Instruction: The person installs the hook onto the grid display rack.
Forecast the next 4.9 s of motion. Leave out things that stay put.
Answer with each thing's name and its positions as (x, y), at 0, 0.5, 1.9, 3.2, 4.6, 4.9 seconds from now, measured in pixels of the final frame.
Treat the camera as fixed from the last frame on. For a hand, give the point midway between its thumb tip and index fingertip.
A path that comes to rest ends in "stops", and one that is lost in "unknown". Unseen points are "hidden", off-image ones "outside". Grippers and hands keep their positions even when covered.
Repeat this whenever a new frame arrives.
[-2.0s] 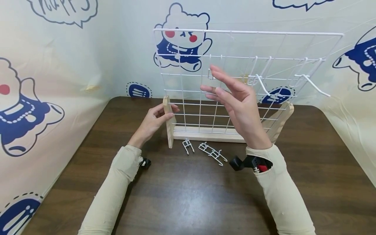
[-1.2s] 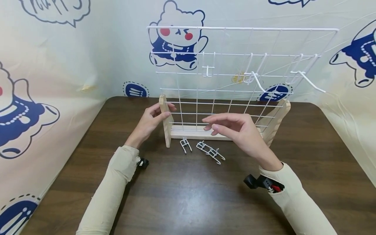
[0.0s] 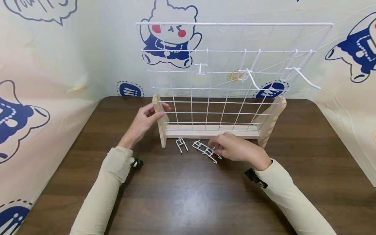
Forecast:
white wire hook: (211, 155) (215, 163) (213, 157) (213, 151) (229, 116) (232, 111)
right hand: (207, 150) (208, 158) (206, 154) (207, 150) (225, 119) (227, 115)

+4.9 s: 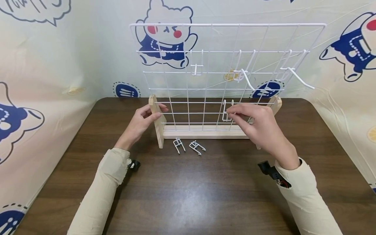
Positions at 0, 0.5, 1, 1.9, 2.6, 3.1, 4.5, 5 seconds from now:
white wire hook: (228, 112) (236, 109) (249, 109) stops
white wire hook: (197, 147) (197, 147) (197, 147) (197, 147) (197, 147) (197, 147) (198, 151) (201, 153)
right hand: (224, 115) (233, 112) (245, 112) (235, 122) (216, 134) (206, 138) (191, 148) (194, 150)

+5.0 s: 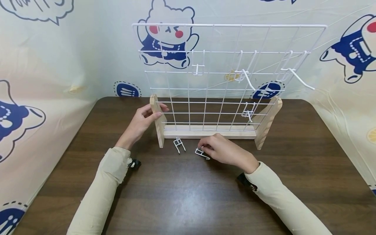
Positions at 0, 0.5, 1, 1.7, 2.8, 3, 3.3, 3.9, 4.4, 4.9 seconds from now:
white wire hook: (201, 153) (203, 153) (201, 155) (201, 155) (212, 141) (211, 137) (210, 135) (212, 125) (214, 109) (215, 107)
right hand: (194, 150) (197, 149) (196, 152) (196, 152) (210, 140) (211, 137) (209, 136) (205, 131) (207, 116) (212, 112)

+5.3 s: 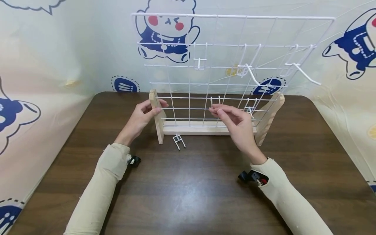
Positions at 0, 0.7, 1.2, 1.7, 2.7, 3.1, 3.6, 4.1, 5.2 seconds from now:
white wire hook: (179, 141) (179, 141) (179, 141) (179, 141) (179, 141) (179, 141) (179, 145) (183, 156) (185, 150)
right hand: (211, 110) (201, 123) (192, 134) (186, 138) (171, 134) (170, 138) (172, 145) (172, 151) (175, 148)

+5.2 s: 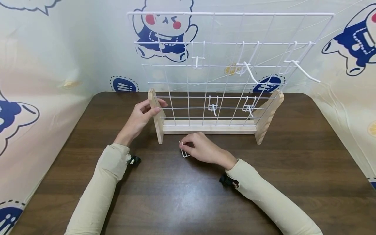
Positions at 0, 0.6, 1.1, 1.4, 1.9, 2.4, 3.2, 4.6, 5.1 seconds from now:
white wire hook: (184, 150) (186, 150) (187, 149) (187, 149) (187, 149) (187, 147) (186, 140) (183, 123) (182, 119)
right hand: (175, 148) (178, 148) (182, 146) (180, 147) (179, 146) (178, 144) (177, 139) (174, 128) (174, 126)

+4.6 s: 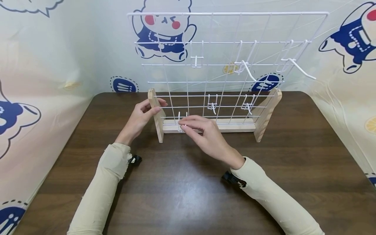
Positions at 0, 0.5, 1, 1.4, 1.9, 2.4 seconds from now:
white wire hook: (183, 121) (182, 118) (180, 111) (179, 105) stops
right hand: (174, 127) (174, 125) (172, 122) (169, 115) stops

